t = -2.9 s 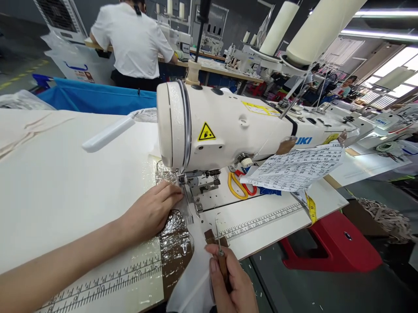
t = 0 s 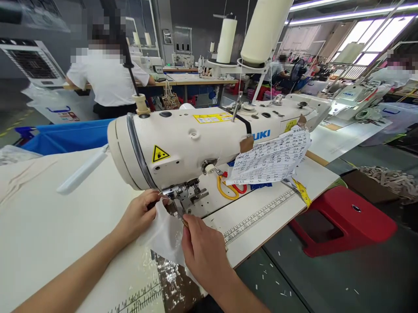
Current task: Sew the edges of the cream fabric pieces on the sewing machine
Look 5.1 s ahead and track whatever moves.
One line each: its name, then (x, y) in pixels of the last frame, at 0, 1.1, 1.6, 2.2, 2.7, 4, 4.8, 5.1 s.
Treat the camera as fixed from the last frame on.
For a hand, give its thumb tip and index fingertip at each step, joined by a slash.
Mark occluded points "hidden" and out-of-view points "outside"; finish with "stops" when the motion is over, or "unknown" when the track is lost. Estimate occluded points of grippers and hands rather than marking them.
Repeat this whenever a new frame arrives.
wooden-handled awl: (184, 221) (181, 219) (179, 219) (179, 218) (193, 286) (197, 260) (186, 245) (183, 237)
cream fabric piece: (167, 235) (166, 234) (166, 235) (165, 234) (175, 274) (186, 266) (177, 248) (172, 241)
left hand: (165, 200)/(167, 205) (165, 200)/(165, 204) (159, 207)/(166, 200) (161, 203)/(165, 203) (163, 219)/(175, 209) (173, 236)/(180, 213) (168, 231)/(178, 212) (162, 220)/(172, 206)
right hand: (188, 229)/(182, 218) (187, 229)/(180, 217) (186, 229)/(180, 216) (184, 229)/(180, 216) (203, 293)/(192, 282) (209, 268)/(192, 254) (195, 254)/(182, 242) (190, 247)/(179, 238)

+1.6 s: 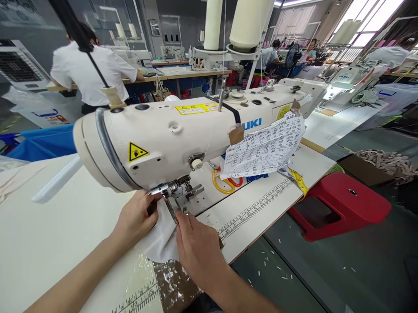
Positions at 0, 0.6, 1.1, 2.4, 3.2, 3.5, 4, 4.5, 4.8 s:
wooden-handled awl: (174, 217) (174, 216) (191, 283) (193, 258) (182, 244) (179, 235) (196, 254) (209, 243) (208, 243)
cream fabric piece: (162, 235) (161, 234) (172, 273) (182, 264) (173, 247) (167, 240) (173, 234) (157, 210) (150, 205)
left hand: (153, 207)/(160, 199) (154, 203)/(159, 202) (157, 219)/(170, 208) (168, 235)/(175, 212) (163, 230)/(172, 211) (157, 220)/(167, 205) (167, 230)/(174, 213) (168, 235)/(176, 216) (170, 235)/(175, 217)
right hand: (182, 227)/(175, 214) (180, 227)/(176, 215) (201, 289)/(189, 279) (205, 264)/(188, 252) (191, 252)/(177, 241) (185, 245)/(174, 237) (197, 259)/(187, 253) (203, 246)/(199, 248) (202, 247)/(198, 247)

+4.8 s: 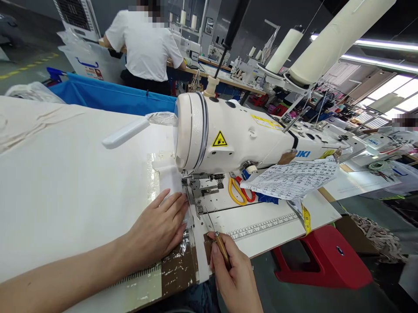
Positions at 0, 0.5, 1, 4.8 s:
wooden-handled awl: (218, 241) (218, 241) (209, 242) outside
cream fabric piece: (172, 185) (171, 181) (169, 172) hidden
white elastic tape: (202, 256) (202, 256) (196, 257) outside
right hand: (214, 242)/(205, 241) (214, 242)/(205, 239) (206, 243)/(198, 230) outside

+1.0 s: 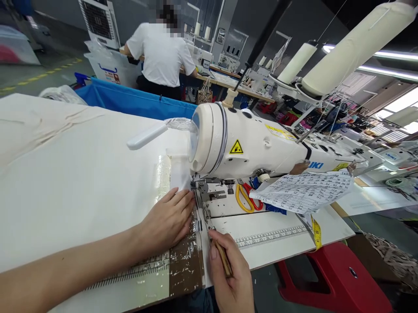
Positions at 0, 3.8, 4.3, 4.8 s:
wooden-handled awl: (217, 246) outside (201, 306) (207, 297)
white elastic tape: (206, 259) outside outside outside
right hand: (214, 247)/(206, 233) outside outside/(190, 311) (193, 301)/(190, 294)

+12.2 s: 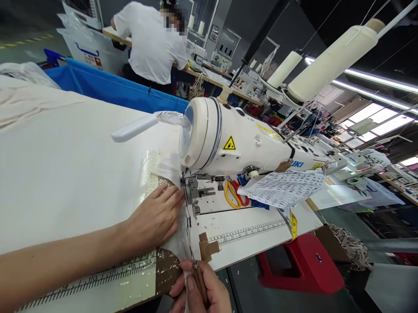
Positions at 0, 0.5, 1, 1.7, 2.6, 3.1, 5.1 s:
cream fabric piece: (181, 239) (187, 238) (181, 241) (180, 219) (180, 218) (180, 219) (192, 269)
left hand: (177, 213)/(185, 199) (175, 203)/(182, 195) (177, 187)/(178, 192) (181, 188)/(178, 192) (185, 188)/(179, 193) (184, 187)/(179, 192) (169, 204)/(185, 198)

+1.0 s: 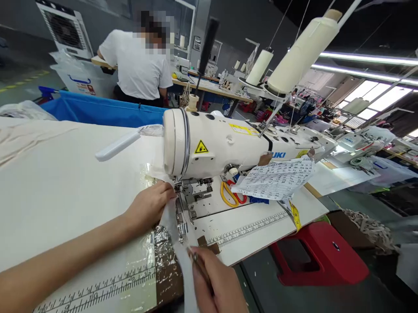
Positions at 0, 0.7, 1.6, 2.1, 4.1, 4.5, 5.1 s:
cream fabric piece: (180, 248) (177, 226) (176, 225) (176, 225) (193, 274) (185, 272) (184, 276)
left hand: (171, 195)/(173, 200) (174, 196)/(173, 200) (178, 194)/(174, 201) (177, 194)/(174, 199) (165, 212)/(181, 205) (161, 210)/(181, 201) (166, 205)/(183, 202)

